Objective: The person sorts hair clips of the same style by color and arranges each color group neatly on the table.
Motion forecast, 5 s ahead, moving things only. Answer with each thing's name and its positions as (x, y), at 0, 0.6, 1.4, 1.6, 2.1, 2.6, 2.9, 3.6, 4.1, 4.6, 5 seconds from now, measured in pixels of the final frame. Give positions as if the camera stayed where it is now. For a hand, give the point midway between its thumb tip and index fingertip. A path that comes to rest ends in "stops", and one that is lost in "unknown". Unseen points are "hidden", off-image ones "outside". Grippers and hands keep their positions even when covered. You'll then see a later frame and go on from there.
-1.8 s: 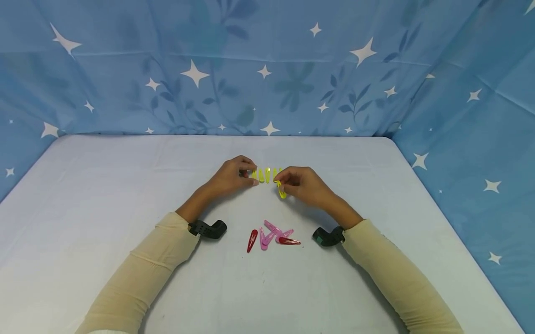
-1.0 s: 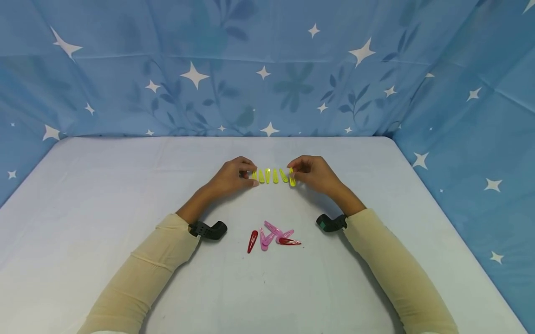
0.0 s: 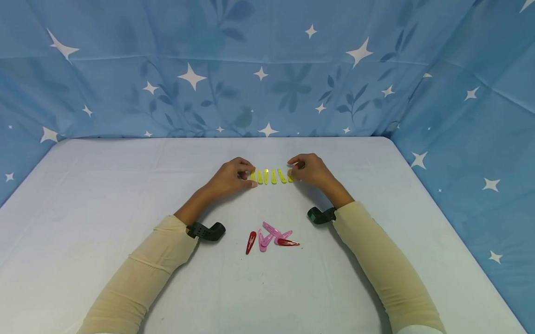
pink hair clip: (271, 229) (271, 229) (271, 229) (271, 229) (271, 229) (272, 229) (271, 226) (261, 205) (253, 203) (250, 198) (251, 197)
pink hair clip: (284, 236) (284, 236) (284, 236) (284, 236) (284, 236) (284, 236) (280, 241) (282, 243) (281, 240) (279, 217) (274, 201)
left hand: (259, 176) (259, 175) (259, 174) (262, 178) (275, 218) (276, 227) (275, 225) (266, 205) (260, 198) (256, 194) (256, 193)
right hand: (294, 169) (298, 170) (285, 211) (285, 219) (279, 239) (284, 244) (282, 243) (284, 246) (287, 243) (281, 216) (276, 198)

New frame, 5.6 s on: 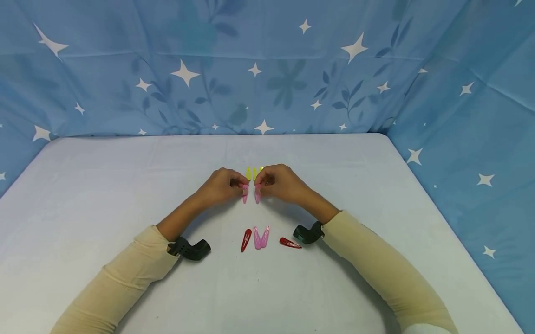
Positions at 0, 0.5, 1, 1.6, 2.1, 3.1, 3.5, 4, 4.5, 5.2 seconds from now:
pink hair clip: (265, 238) (265, 238) (265, 238) (265, 238) (264, 238) (267, 228) (267, 225) (266, 220) (269, 212) (274, 199)
right hand: (261, 189) (259, 187) (263, 184) (265, 215) (266, 234) (267, 230) (266, 227) (265, 215) (270, 199) (273, 191)

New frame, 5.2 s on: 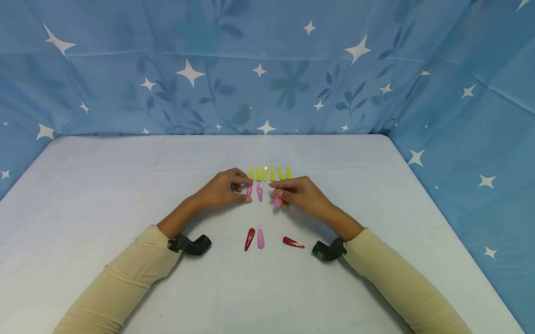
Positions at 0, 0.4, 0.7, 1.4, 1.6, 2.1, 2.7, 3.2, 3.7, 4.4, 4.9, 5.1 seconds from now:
pink hair clip: (278, 199) (275, 196) (271, 195) (268, 192) stops
right hand: (277, 191) (274, 191) (271, 189) (269, 187) (269, 187) (271, 187) (269, 191) (270, 200) (264, 218) (260, 236) (263, 236) (263, 232)

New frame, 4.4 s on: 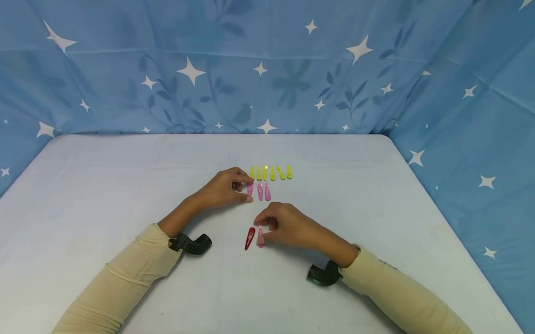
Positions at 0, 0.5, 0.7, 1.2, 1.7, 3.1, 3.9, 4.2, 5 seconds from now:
pink hair clip: (261, 238) (261, 234) (261, 231) (262, 220) (267, 210) (276, 190) stops
left hand: (256, 191) (256, 191) (256, 191) (256, 191) (256, 191) (257, 192) (256, 191) (257, 190) (260, 213)
right hand: (260, 235) (263, 236) (263, 231) (263, 218) (270, 205) (280, 187) (283, 188) (284, 198) (290, 233)

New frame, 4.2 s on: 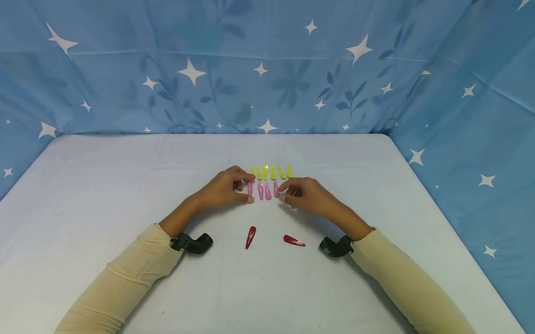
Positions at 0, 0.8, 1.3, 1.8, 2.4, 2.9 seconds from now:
red hair clip: (251, 237) (251, 237) (250, 237) (250, 235) (251, 223) (250, 215)
red hair clip: (293, 240) (293, 240) (290, 239) (291, 240) (273, 221) (263, 214)
left hand: (258, 190) (261, 213) (261, 236) (261, 231) (259, 215) (255, 209)
right hand: (285, 197) (290, 232) (289, 240) (290, 241) (275, 217) (267, 211)

